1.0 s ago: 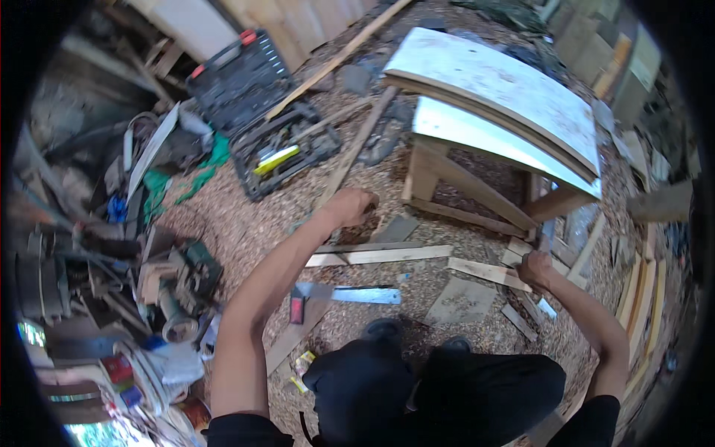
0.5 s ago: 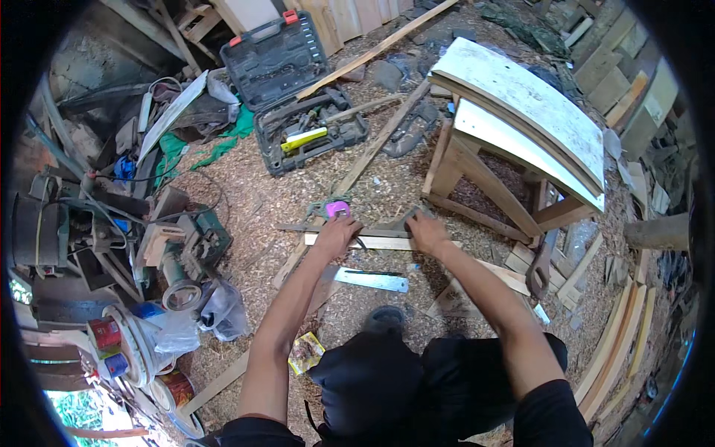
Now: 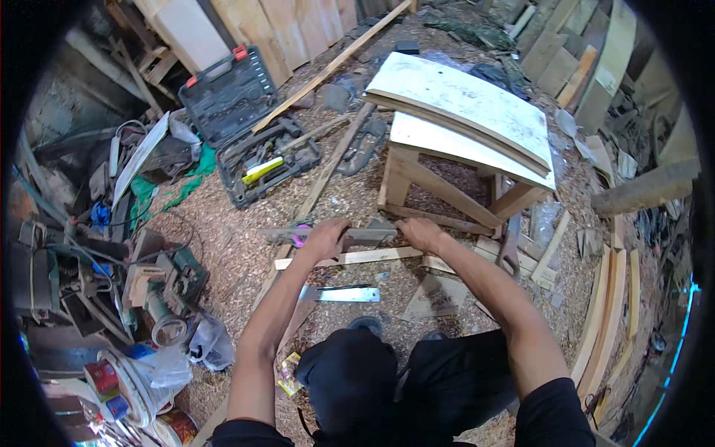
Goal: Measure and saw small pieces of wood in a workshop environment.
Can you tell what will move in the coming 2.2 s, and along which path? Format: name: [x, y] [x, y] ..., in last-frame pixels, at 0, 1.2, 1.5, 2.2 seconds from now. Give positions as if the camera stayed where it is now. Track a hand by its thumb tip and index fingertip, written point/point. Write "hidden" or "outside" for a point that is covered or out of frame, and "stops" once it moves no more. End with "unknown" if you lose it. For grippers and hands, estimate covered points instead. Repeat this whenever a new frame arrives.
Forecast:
dark thin wood strip: [341, 232] [432, 266] [432, 266] hidden
left hand: [347, 238]/[348, 227] [381, 310]/[375, 302] [311, 338]/[317, 328] [432, 252]/[407, 256]
right hand: [409, 231]/[402, 227] [525, 385]/[527, 379] [561, 434]/[556, 436] [631, 387]/[630, 377]

